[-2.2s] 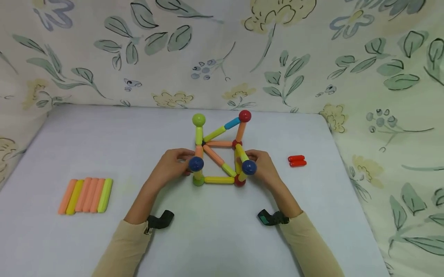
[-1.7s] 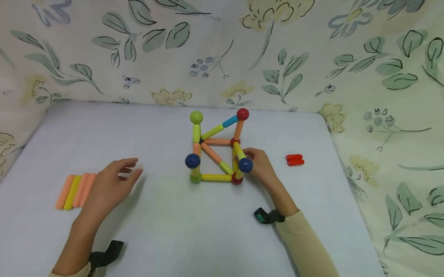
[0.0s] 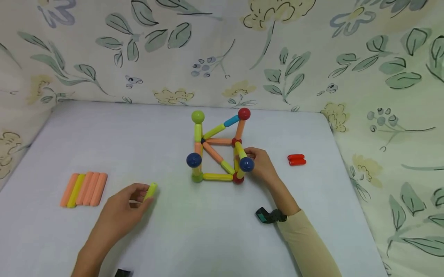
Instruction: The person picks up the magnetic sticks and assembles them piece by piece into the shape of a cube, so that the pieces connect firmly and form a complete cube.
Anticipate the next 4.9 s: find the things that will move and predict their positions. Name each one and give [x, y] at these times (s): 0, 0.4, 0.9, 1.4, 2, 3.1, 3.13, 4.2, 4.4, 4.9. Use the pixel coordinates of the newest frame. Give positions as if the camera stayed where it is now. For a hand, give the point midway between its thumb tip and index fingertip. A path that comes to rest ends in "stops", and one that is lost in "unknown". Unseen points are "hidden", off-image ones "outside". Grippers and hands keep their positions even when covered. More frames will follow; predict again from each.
long lime green magnetic stick: [148, 197] [204, 199] [228, 181] [225, 174] stops
left hand: [151, 195] [204, 198] [227, 183] [226, 175] [227, 171] [197, 201] [193, 198] [196, 150] stops
right hand: [239, 155] [239, 155] [238, 155] [238, 156] [238, 156] [238, 156] [238, 156] [238, 156] [238, 155] [253, 150]

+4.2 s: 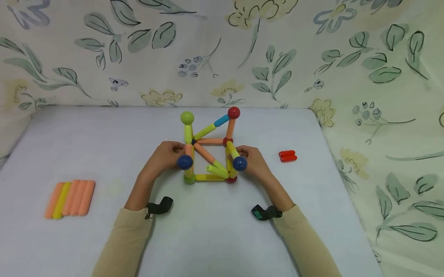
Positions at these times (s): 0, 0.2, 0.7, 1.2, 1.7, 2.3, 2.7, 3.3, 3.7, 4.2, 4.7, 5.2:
short red magnetic stick: [289, 158] [289, 158] [289, 158] [285, 159] [286, 164] [266, 151] [211, 146] [200, 160] [199, 162] [198, 166] stops
right hand: [229, 155] [229, 155] [244, 149] [286, 161] [285, 168] [264, 155] [211, 150] [199, 164] [197, 166] [194, 167] [207, 144] [242, 134]

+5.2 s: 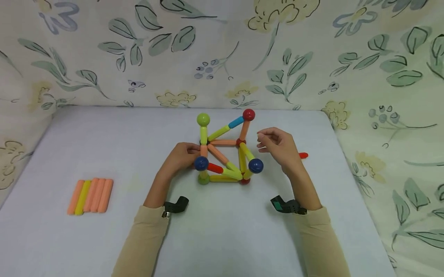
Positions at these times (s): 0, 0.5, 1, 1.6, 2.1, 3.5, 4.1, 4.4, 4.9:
long peach magnetic stick: [105, 195] [105, 195] [105, 195] [105, 195] [105, 195] hidden [111, 192] [114, 190] [155, 162]
left hand: [201, 153] [201, 152] [201, 152] [201, 153] [201, 153] [122, 179] [109, 191] [115, 187] [155, 156]
right hand: [257, 136] [245, 154] stops

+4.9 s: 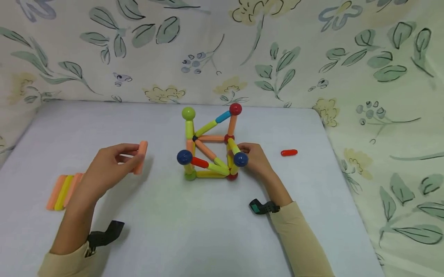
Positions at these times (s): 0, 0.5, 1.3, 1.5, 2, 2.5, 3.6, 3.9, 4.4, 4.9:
long peach magnetic stick: [140, 157] [170, 127] [181, 132] [182, 133] [186, 134] stops
long peach magnetic stick: [75, 186] [75, 186] [75, 186] [75, 186] [75, 186] [75, 186] [75, 186] [75, 186] [84, 187] [82, 186]
left hand: [140, 151] [170, 123] [181, 127] [183, 128] [185, 128] [184, 127] [112, 161] [91, 178] [90, 188] [85, 186]

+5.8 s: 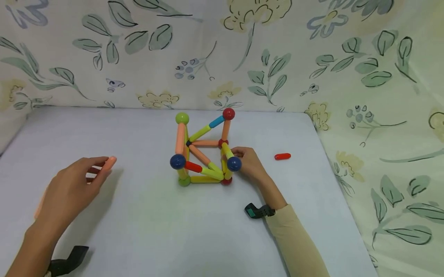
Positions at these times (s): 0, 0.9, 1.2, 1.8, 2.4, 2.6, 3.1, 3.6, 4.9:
long peach magnetic stick: [103, 172] [193, 112] [206, 113] [208, 114] [210, 116] [209, 116] [210, 117] [209, 119] [208, 119]
left hand: [109, 164] [197, 113] [212, 113] [214, 116] [216, 117] [214, 116] [216, 117] [216, 120] [212, 121]

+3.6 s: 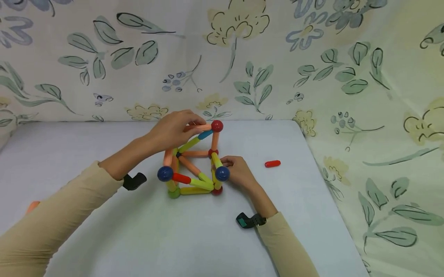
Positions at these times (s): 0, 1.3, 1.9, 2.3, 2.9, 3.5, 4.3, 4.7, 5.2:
long peach magnetic stick: hidden hidden hidden hidden [51, 208] [52, 209] [77, 205] [105, 183] [159, 158]
left hand: [204, 129] [200, 131] [155, 131] [101, 165] [57, 196] [52, 204] [86, 196] [114, 177] [164, 161]

